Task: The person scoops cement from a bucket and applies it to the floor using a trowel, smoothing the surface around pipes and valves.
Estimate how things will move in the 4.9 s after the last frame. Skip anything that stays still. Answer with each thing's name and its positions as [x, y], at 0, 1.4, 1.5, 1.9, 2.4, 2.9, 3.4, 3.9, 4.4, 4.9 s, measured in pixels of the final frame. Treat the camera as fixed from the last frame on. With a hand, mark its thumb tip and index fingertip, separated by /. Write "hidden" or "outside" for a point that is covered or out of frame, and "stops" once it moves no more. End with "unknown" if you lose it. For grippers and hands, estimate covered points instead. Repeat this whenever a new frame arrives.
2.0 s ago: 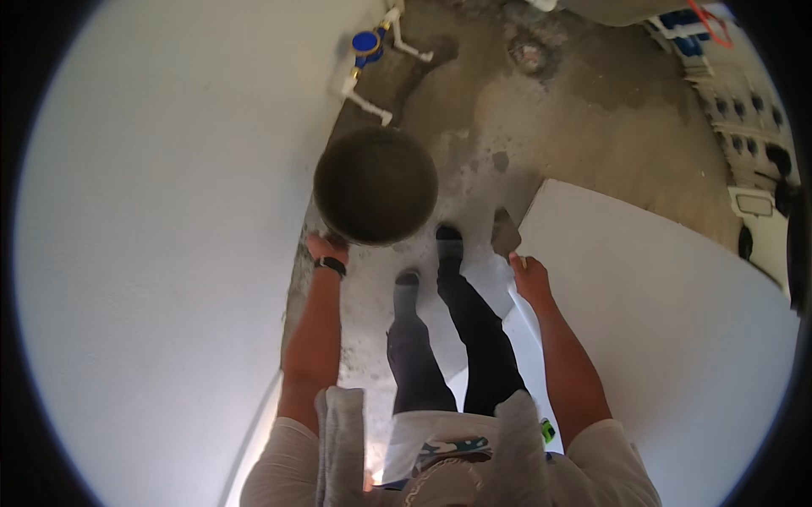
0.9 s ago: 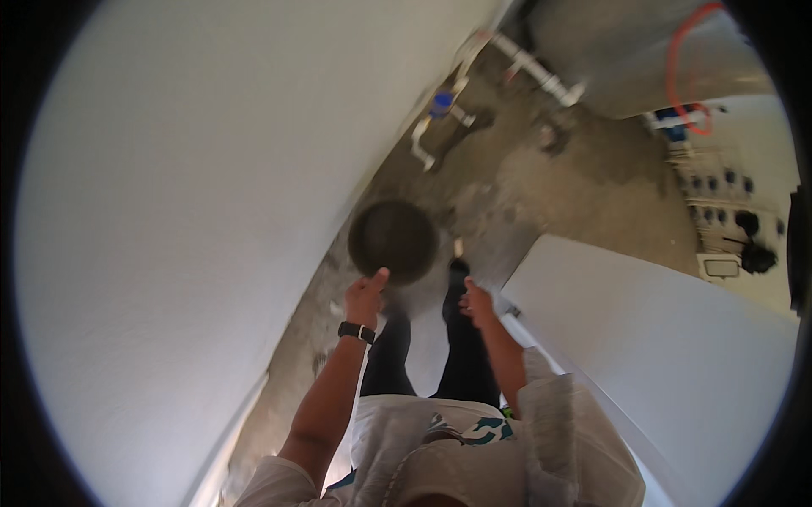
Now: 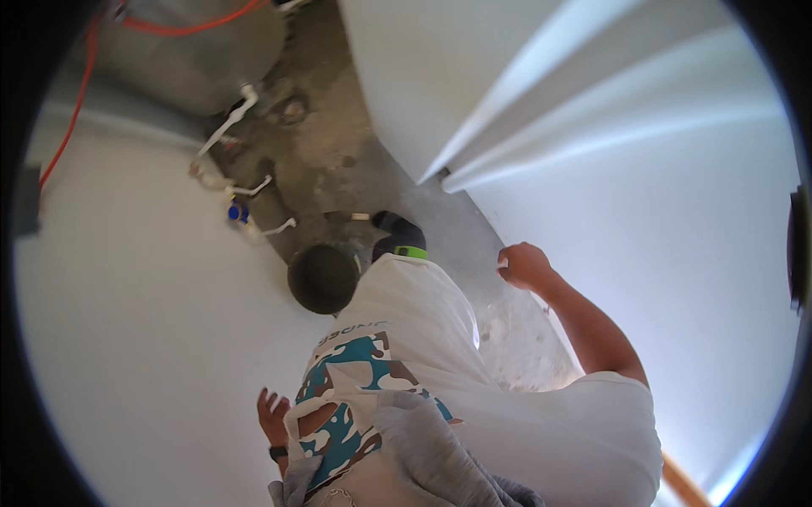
cement-coated plastic bucket: [324, 278] [324, 278] [324, 278] [324, 278] [324, 278] [324, 278] [324, 278] [329, 276] [317, 263] [314, 260]
wooden-handled trowel: [348, 217] [348, 217] [348, 217] [348, 217] [348, 217] [348, 217] [348, 217] [352, 211] [290, 217] [305, 245]
left hand: [270, 396]/[269, 391] [307, 351]/[320, 356] [317, 350]/[329, 355] [349, 363]/[363, 364] [355, 408]/[367, 407] [341, 419]/[350, 418] [335, 354]/[353, 352] [336, 335]/[344, 311] [303, 317]/[320, 295] [289, 308]/[307, 287]
right hand: [496, 269]/[506, 269] [479, 329]/[482, 316] [483, 325]/[484, 310] [491, 298]/[489, 281] [419, 261]/[426, 260] [436, 203]/[463, 202] [351, 216]/[360, 206] [364, 214]/[363, 206] [295, 209]/[293, 200] [308, 250]/[307, 249]

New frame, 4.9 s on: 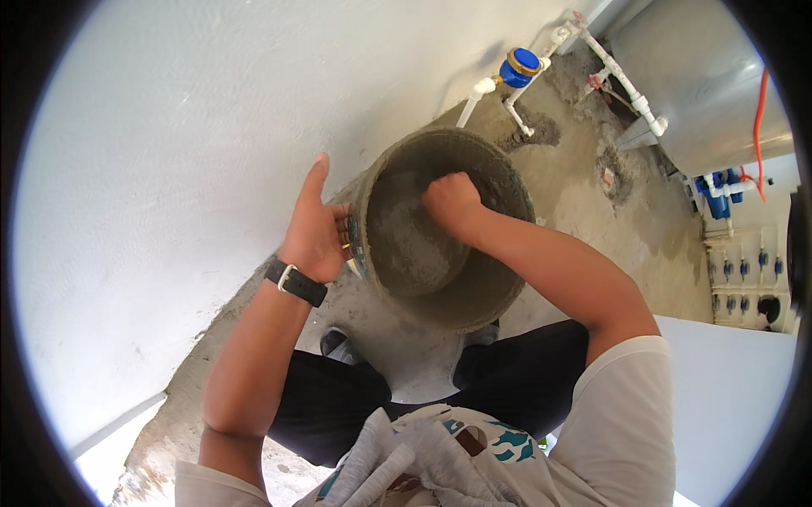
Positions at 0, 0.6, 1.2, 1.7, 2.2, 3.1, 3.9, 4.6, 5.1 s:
cement-coated plastic bucket: [440, 231] [417, 231] [436, 215] [453, 205] [484, 179] [466, 177] [450, 190] [459, 194] [460, 198]
wooden-handled trowel: [471, 208] [389, 233] [447, 178] [498, 150] [477, 165] [493, 145] [441, 171] [424, 200] [413, 220]
left hand: [320, 154]/[371, 207] [275, 204]/[345, 235] [264, 196]/[341, 219] [237, 225]/[318, 240] [245, 212]/[330, 225] [308, 178]/[367, 196] [311, 189]/[374, 197] [312, 216]/[346, 205] [312, 210]/[358, 210]
right hand: [445, 209]/[444, 206] [405, 246]/[404, 226] [484, 177]/[497, 162] [518, 154]/[528, 151] [486, 186]/[489, 178] [522, 173]/[527, 162] [471, 197]/[469, 189] [391, 250]/[385, 246] [428, 251]/[428, 238]

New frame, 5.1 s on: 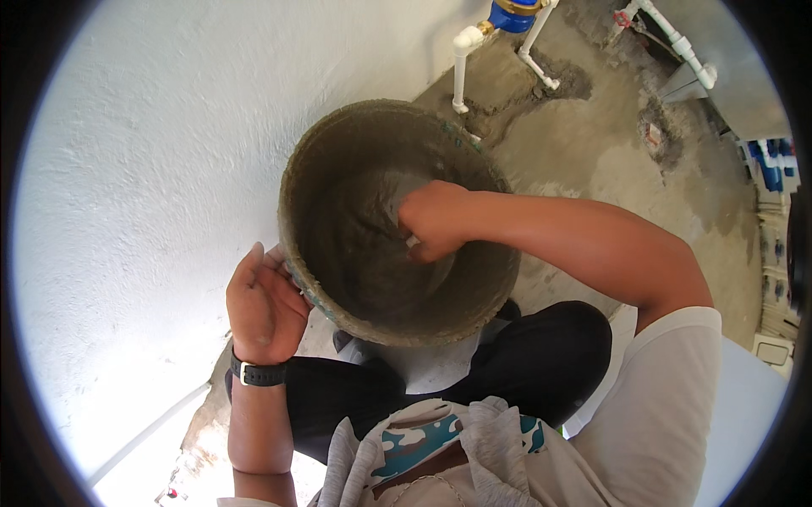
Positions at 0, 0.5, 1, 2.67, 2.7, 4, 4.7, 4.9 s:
wooden-handled trowel: [398, 218] [469, 147] [499, 115] [404, 230] [403, 228] [493, 122] [483, 130] [487, 135]
left hand: [257, 246]/[305, 235] [255, 241]/[303, 229] [240, 251]/[287, 238] [256, 256]/[305, 241] [255, 257]/[304, 242] [244, 265]/[290, 252] [240, 267]/[290, 251] [243, 260]/[296, 245]
right hand: [416, 255]/[419, 237] [506, 140]/[513, 132] [523, 124]/[528, 118] [441, 261]/[443, 250] [441, 263]/[443, 252] [508, 131]/[521, 120] [490, 132]/[500, 147] [496, 134]/[511, 148]

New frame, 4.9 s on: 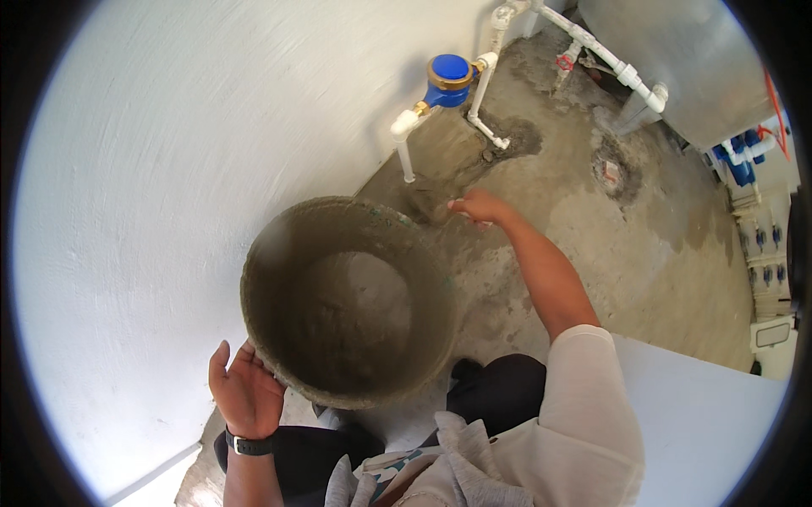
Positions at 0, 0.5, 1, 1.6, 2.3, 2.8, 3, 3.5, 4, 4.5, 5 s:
cement-coated plastic bucket: [350, 302] [355, 302] [354, 305] [356, 303] [350, 303] [334, 318] stops
wooden-handled trowel: [439, 207] [384, 263] [387, 295] [391, 327] [423, 180] [426, 196] [424, 198] [431, 212] [415, 201] [412, 202] [397, 200]
left hand: [221, 342]/[263, 331] [233, 339]/[273, 329] [236, 341]/[278, 334] [241, 338]/[281, 330] [228, 343]/[267, 334] [220, 357]/[252, 349] [219, 358]/[251, 351] [216, 358]/[251, 350] [217, 356]/[252, 349] [217, 355]/[252, 346] [217, 355]/[254, 342]
right hand: [447, 205]/[464, 216] [415, 268]/[414, 248] [376, 329]/[377, 322] [406, 336]/[402, 310] [459, 177]/[481, 171] [432, 197]/[442, 203] [430, 191]/[436, 203] [442, 215]/[459, 221] [420, 205]/[443, 217] [412, 202]/[420, 218] [396, 213]/[402, 222]

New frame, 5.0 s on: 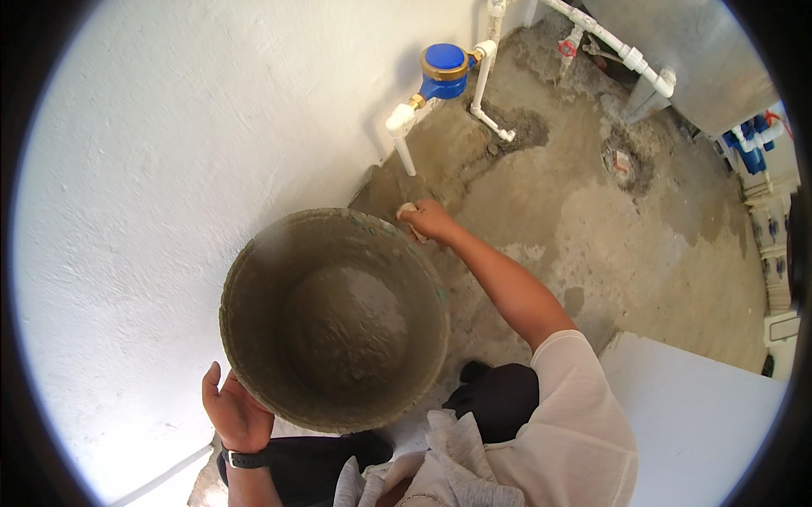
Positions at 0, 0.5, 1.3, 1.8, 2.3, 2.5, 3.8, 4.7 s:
wooden-handled trowel: [400, 199] [408, 201] [405, 196] [399, 207] [397, 196] [391, 197] [453, 217] [413, 278]
left hand: [215, 362]/[252, 349] [214, 359]/[252, 347] [212, 361]/[250, 348] [213, 366]/[250, 349] [211, 366]/[247, 346] [210, 365]/[246, 344] [215, 361]/[250, 346] [229, 360]/[269, 350]
right hand: [399, 213]/[406, 222] [404, 216]/[420, 226] [401, 204]/[411, 217] [394, 205]/[397, 225] [391, 193]/[398, 210] [389, 194]/[390, 213] [463, 213]/[473, 227] [373, 325]/[374, 319]

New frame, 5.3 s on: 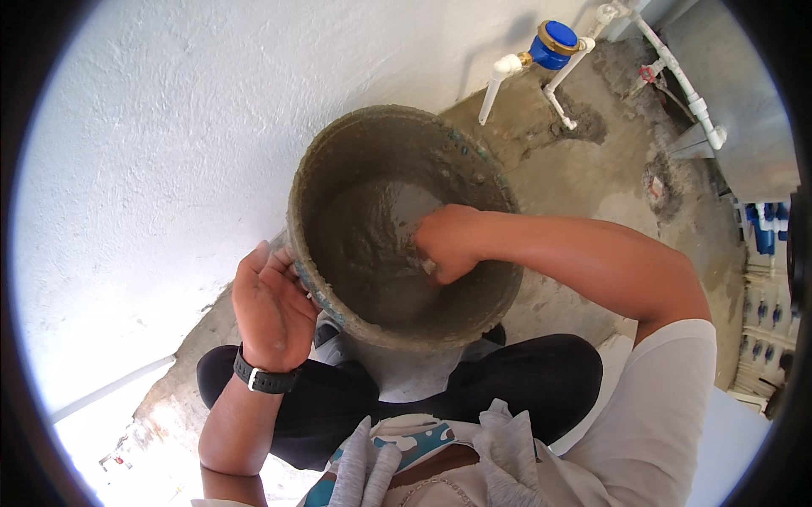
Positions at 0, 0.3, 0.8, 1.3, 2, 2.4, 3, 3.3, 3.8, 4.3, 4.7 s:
cement-coated plastic bucket: [405, 228] [420, 221] [414, 221] [411, 219] [410, 220] [409, 219] [409, 220] [409, 220] [411, 219] [408, 221] [405, 222]
wooden-handled trowel: [421, 257] [447, 240] [541, 127] [510, 147] [511, 150] [501, 124] [499, 151] [504, 122] [506, 124] [501, 140] [502, 147]
left hand: [258, 244]/[309, 242] [264, 235]/[318, 233] [254, 237]/[308, 234] [251, 239]/[306, 236] [245, 237]/[302, 231] [245, 236]/[300, 234] [246, 241]/[300, 234] stops
right hand: [440, 278]/[440, 258] [482, 235]/[489, 217] [572, 138]/[582, 138] [515, 168]/[525, 170] [520, 176]/[524, 171] [503, 141]/[510, 142] [509, 167]/[511, 172] [509, 139]/[516, 136] [519, 139]/[520, 133] [511, 142]/[519, 144] [515, 146]/[520, 148]

